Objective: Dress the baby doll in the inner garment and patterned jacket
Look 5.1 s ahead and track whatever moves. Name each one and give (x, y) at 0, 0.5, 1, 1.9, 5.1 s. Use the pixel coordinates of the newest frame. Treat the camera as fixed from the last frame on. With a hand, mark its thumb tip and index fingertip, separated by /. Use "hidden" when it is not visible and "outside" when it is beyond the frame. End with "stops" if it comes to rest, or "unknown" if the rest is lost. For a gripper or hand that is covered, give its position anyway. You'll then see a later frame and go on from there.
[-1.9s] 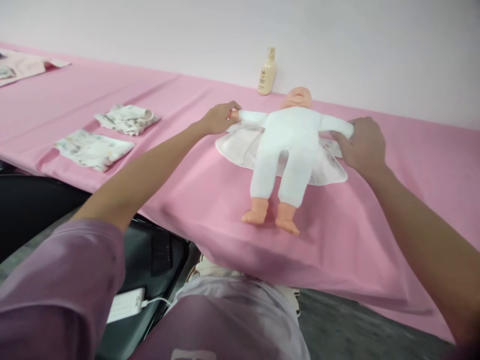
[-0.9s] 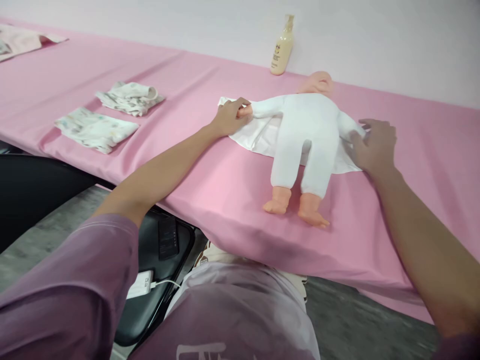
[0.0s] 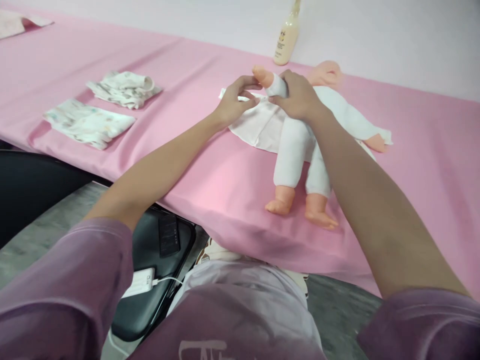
baby doll with white body: (309, 122) (309, 125) (310, 126) (313, 122) (324, 124)
white patterned baby jacket: (295, 126) (295, 126) (297, 129) (297, 129) (304, 130)
left hand: (266, 97)/(266, 81) (273, 125)/(268, 118) (279, 120)/(271, 116) (274, 109)/(264, 109) (269, 89)/(262, 93)
right hand: (271, 99)/(277, 88) (280, 87)/(290, 79) (282, 88)/(288, 76) (275, 97)/(275, 77) (306, 86)/(300, 82)

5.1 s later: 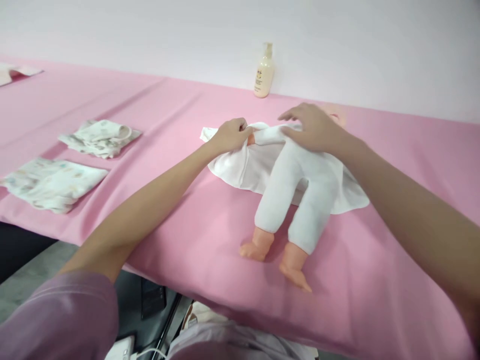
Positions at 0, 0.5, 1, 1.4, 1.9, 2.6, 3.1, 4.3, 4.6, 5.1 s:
baby doll with white body: (307, 162) (310, 159) (306, 155) (287, 152) (268, 149) (272, 158) (277, 154) (284, 149) (278, 153) (270, 158)
left hand: (248, 130)/(242, 135) (254, 135)/(249, 128) (259, 125)/(257, 125) (260, 119)/(257, 119) (262, 115)/(259, 117) (250, 119)/(244, 132) (245, 120)/(245, 119) (382, 124)/(374, 122) (349, 150)/(336, 151) (335, 151)/(332, 149)
right hand: (284, 128)/(278, 121) (340, 170)/(332, 149) (343, 159)/(341, 148) (326, 147)/(324, 134) (303, 141)/(304, 130) (316, 159)/(324, 147) (321, 151)/(321, 137) (321, 162)/(331, 163) (351, 152)/(364, 155) (337, 153)/(358, 157)

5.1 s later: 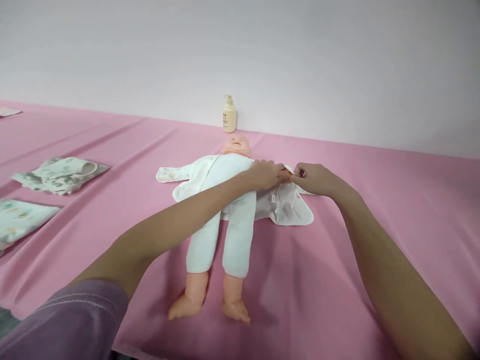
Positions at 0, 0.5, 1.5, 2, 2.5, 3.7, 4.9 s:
white patterned baby jacket: (241, 190) (240, 193) (242, 183) (240, 181) (237, 182) (226, 189) (228, 189)
left hand: (282, 176)/(283, 174) (277, 180)/(282, 176) (257, 159)/(266, 161) (255, 152)/(259, 157) (248, 155)/(252, 159) (188, 215)/(195, 207) (188, 218)/(191, 215)
right hand: (284, 178)/(301, 180) (283, 179)/(301, 181) (268, 185)/(278, 184) (267, 204)/(275, 209) (257, 214)/(263, 213) (274, 227)/(265, 214) (276, 224)/(277, 222)

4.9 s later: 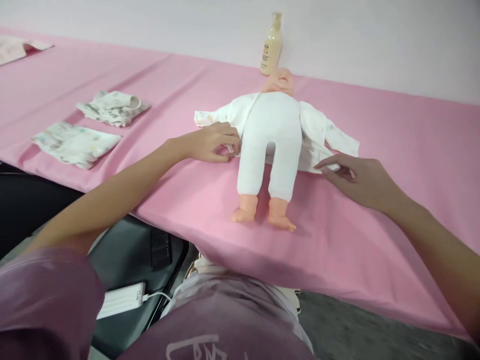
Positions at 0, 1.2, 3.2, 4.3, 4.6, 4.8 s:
baby doll with white body: (273, 123) (273, 127) (295, 125) stops
white patterned baby jacket: (275, 130) (273, 136) (295, 128) (295, 132) stops
left hand: (232, 157)/(234, 156) (220, 124)/(223, 109) (260, 161)/(256, 153) (246, 141)/(240, 138) (238, 135)/(228, 132) (234, 134)/(222, 127)
right hand: (323, 168)/(319, 170) (322, 139)/(324, 126) (312, 176)/(314, 172) (319, 170)/(322, 168) (338, 159)/(356, 147) (339, 164)/(360, 159)

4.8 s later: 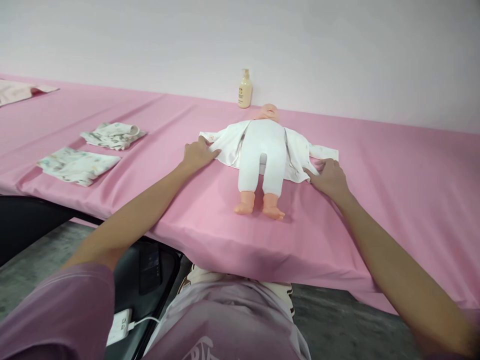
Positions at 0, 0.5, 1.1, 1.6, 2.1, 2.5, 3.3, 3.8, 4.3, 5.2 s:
left hand: (219, 150)/(209, 146) (215, 143)/(212, 143) (247, 136)/(245, 134) (304, 146)/(302, 142) (291, 119)/(285, 117) (270, 114)/(269, 112) (267, 153)/(265, 158) (222, 151)/(211, 149) (241, 131)/(232, 133) (260, 158)/(263, 155)
right hand: (304, 168)/(318, 164) (330, 157)/(340, 158) (311, 160)/(323, 163) (305, 152)/(306, 153) (285, 148)/(291, 145) (265, 163)/(262, 158) (298, 174)/(299, 178) (288, 150)/(298, 157) (247, 115)/(259, 121) (275, 122)/(278, 119)

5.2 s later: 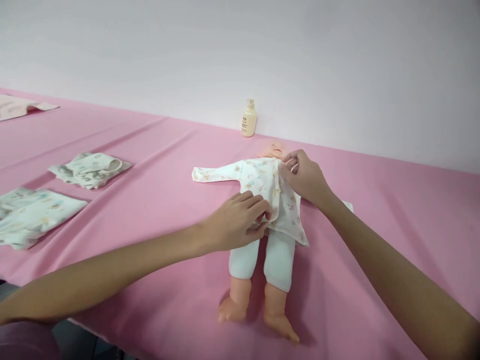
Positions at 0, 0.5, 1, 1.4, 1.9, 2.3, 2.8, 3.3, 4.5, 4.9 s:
left hand: (262, 220)/(266, 218) (248, 224)/(244, 219) (278, 190)/(269, 195) (298, 185)/(274, 194) (289, 198)/(279, 198) (274, 192)/(267, 193) (269, 193)/(276, 188) (272, 193)/(277, 187) (283, 196)/(273, 192) (284, 193)/(273, 190)
right hand: (283, 167)/(286, 163) (270, 226)/(286, 229) (326, 195)/(323, 210) (291, 220)/(296, 229) (281, 225)/(290, 234) (281, 223)/(289, 233) (280, 192)/(282, 190) (277, 195)/(285, 188) (278, 193)/(276, 195) (275, 193)/(281, 195)

